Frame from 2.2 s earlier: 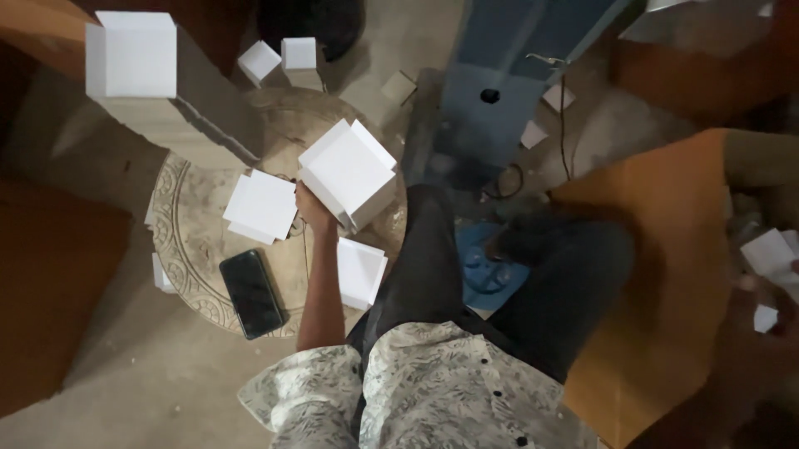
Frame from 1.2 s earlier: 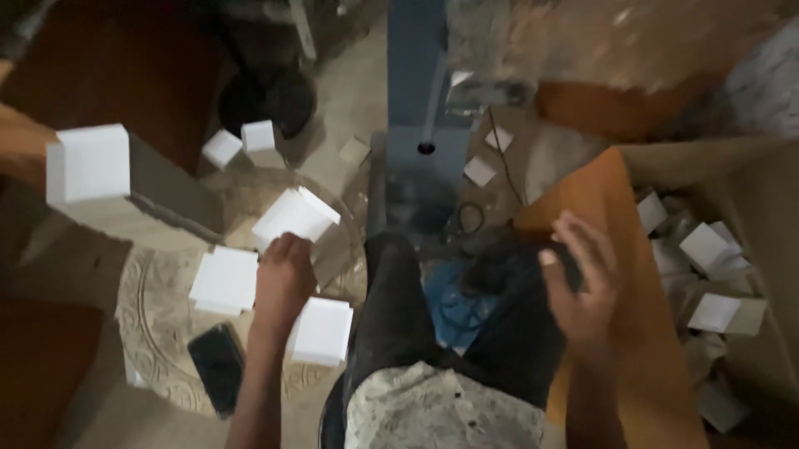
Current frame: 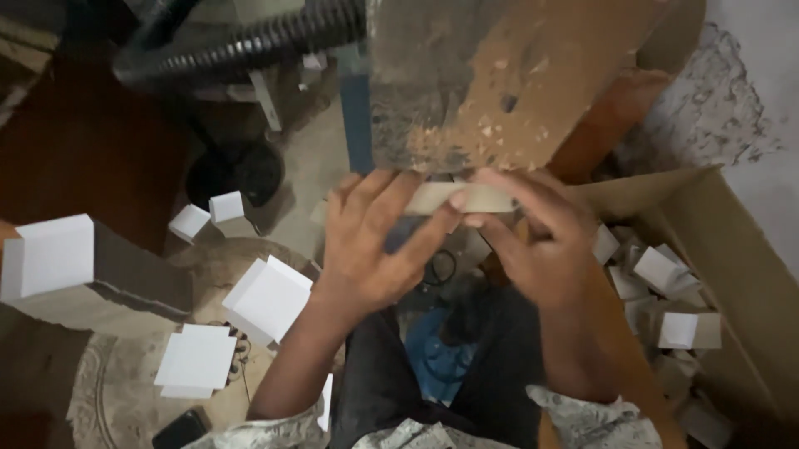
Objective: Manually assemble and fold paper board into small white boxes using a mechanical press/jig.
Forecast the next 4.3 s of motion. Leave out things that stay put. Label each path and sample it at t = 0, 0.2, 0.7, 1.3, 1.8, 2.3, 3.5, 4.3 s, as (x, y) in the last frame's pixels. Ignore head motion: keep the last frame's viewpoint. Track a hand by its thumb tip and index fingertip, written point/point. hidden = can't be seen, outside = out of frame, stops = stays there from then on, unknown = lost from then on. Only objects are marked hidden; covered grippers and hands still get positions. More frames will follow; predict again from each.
white paperboard box blank: (447, 198) (425, 184) (461, 180) (466, 199) (423, 184) (432, 248) (448, 331) hidden
white paperboard box blank: (268, 298) (268, 298) (268, 298) (268, 298) (268, 298) (268, 298) (268, 298) (249, 316)
left hand: (424, 208)/(439, 191) (383, 175)/(377, 158) (424, 211)/(442, 194) (414, 222)/(430, 205) (374, 189)/(366, 166) (405, 319)/(370, 189) (424, 408)/(405, 287) (297, 323)/(301, 309)
right hand: (466, 198)/(488, 169) (464, 175)/(488, 157) (473, 196)/(500, 163) (469, 207)/(493, 168) (460, 187)/(481, 166) (450, 297)/(451, 293) (497, 387)/(488, 288) (495, 321)/(507, 278)

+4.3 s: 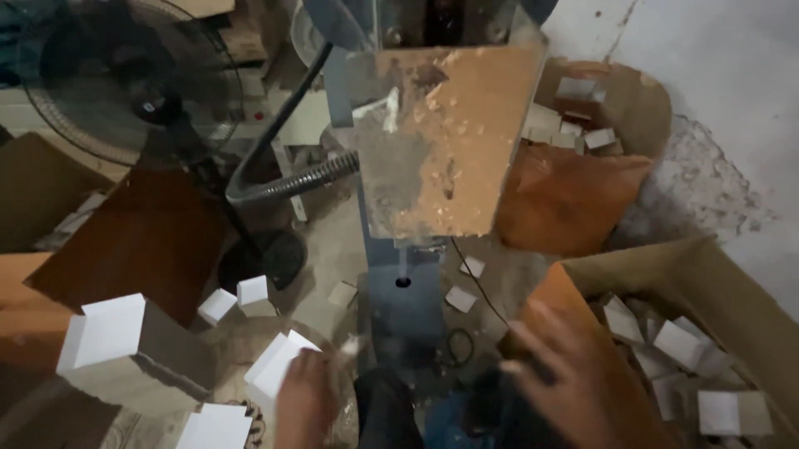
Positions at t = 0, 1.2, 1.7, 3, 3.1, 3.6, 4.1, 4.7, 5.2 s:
white paperboard box blank: (282, 365) (431, 229) (428, 237) (422, 251) (425, 252) (438, 314) (444, 345) (464, 360) hidden
white paperboard box blank: hidden (281, 381) (281, 381) (281, 381) (281, 381) (281, 381) (281, 381) (281, 381) (299, 356)
left hand: (324, 375)/(328, 360) (399, 251)/(403, 235) (404, 261)/(417, 244) (384, 253)/(383, 237) (388, 255)/(385, 236) (409, 353)/(392, 269) (419, 396)/(392, 307) (423, 403)/(398, 318) (310, 382)/(316, 375)
right hand: (505, 369)/(514, 326) (463, 243)/(481, 216) (456, 253)/(459, 225) (450, 251)/(462, 225) (454, 250)/(464, 224) (457, 350)/(450, 332) (471, 396)/(469, 307) (505, 410)/(504, 327) (580, 368)/(617, 330)

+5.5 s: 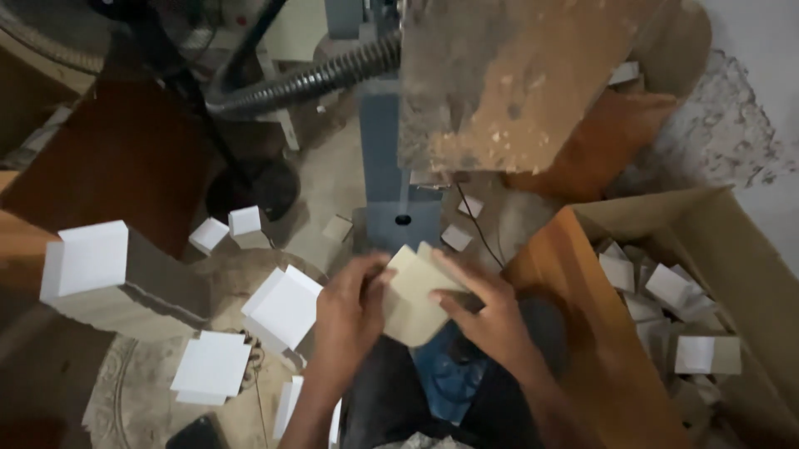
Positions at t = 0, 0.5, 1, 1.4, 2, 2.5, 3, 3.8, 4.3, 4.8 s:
white paperboard box blank: (416, 296) (427, 172) (437, 145) (435, 164) (433, 173) (437, 173) (442, 216) (609, 258) hidden hidden
left hand: (375, 282)/(377, 262) (380, 168)/(382, 150) (401, 177)/(409, 157) (396, 175)/(396, 152) (395, 170)/(386, 150) (392, 173)/(387, 160) (416, 274)/(379, 168) (369, 321)/(340, 258) (304, 336)/(305, 331) (286, 330)/(292, 328)
right hand: (435, 299)/(444, 252) (474, 167)/(484, 159) (477, 173)/(494, 155) (474, 176)/(482, 165) (467, 178)/(475, 167) (466, 179)/(484, 164) (467, 250)/(469, 235) (583, 350)/(617, 278) (532, 313)/(557, 262) (475, 311)/(479, 268)

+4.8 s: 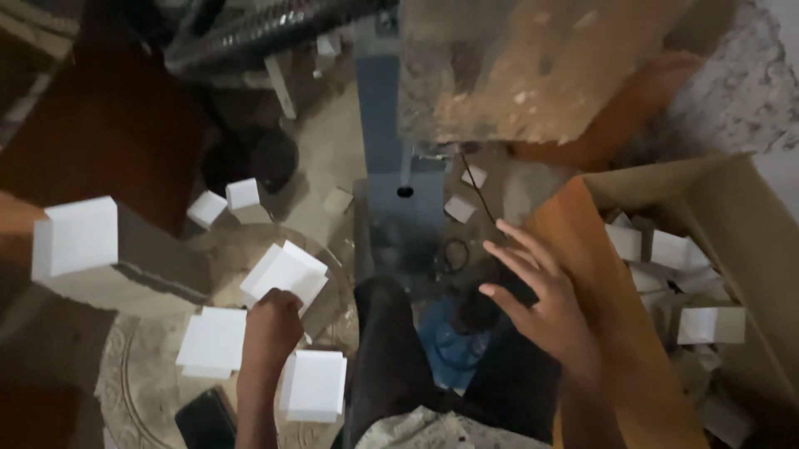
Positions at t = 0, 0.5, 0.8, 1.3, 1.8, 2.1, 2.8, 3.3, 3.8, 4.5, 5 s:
white paperboard box blank: (285, 274) (283, 283) (359, 289) (442, 176) (476, 181) (445, 144) (410, 208) (440, 168) (444, 168) (477, 180) (444, 174)
left hand: (289, 304)/(296, 302) (287, 306)/(293, 305) (318, 299)/(319, 285) (393, 170)/(393, 157) (426, 199)/(453, 175) (394, 164)/(400, 142) (369, 230)/(376, 210) (396, 155)/(393, 143) (390, 160)/(391, 146) (418, 204)/(444, 174) (403, 185)/(421, 155)
right hand: (482, 284)/(485, 241) (474, 288)/(473, 249) (453, 294)/(453, 250) (473, 176)/(497, 147) (484, 191)/(504, 152) (470, 162)/(490, 141) (444, 146)/(457, 140) (488, 161)/(498, 146) (482, 161)/(491, 142) (489, 187)/(501, 143) (479, 170)/(492, 136)

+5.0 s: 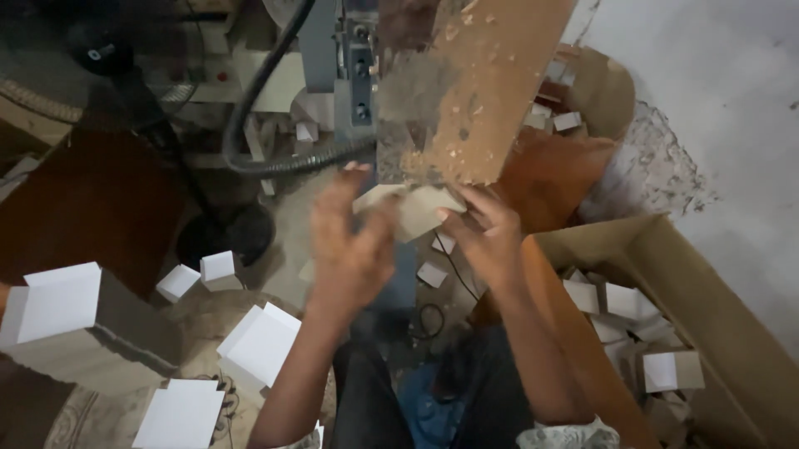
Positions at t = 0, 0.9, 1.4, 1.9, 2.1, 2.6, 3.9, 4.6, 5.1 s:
white paperboard box blank: (415, 210) (414, 214) (427, 260) (437, 291) (448, 297) hidden hidden hidden hidden
white paperboard box blank: (261, 344) (261, 344) (261, 344) (261, 344) (261, 344) (268, 322) (419, 215) (409, 209) (424, 203)
left hand: (383, 221)/(397, 195) (384, 217)/(370, 187) (412, 323)/(367, 214) (403, 379)/(392, 262) (411, 386)/(401, 256) (287, 346)/(291, 347) (377, 209)/(375, 192) (374, 205)/(365, 188) (388, 217)/(392, 202)
right hand: (445, 214)/(453, 188) (449, 216)/(457, 190) (456, 308)/(460, 270) (483, 353)/(478, 242) (498, 368)/(498, 256) (538, 326)/(575, 291) (462, 210)/(464, 204) (451, 207)/(454, 196) (451, 210)/(471, 189)

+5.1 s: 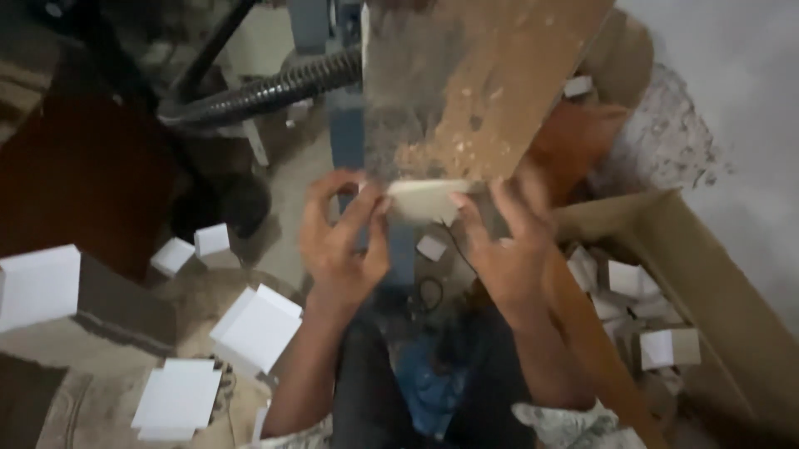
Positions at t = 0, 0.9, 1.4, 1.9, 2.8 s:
white paperboard box blank: (426, 201) (427, 205) (421, 204) (416, 215) (427, 297)
left hand: (386, 214)/(390, 199) (383, 215)/(385, 190) (377, 211)/(376, 179) (368, 207)/(368, 191) (400, 369)/(361, 242)
right hand: (455, 205)/(477, 180) (462, 209)/(486, 181) (456, 200)/(468, 184) (449, 210)/(462, 191) (472, 365)/(473, 273)

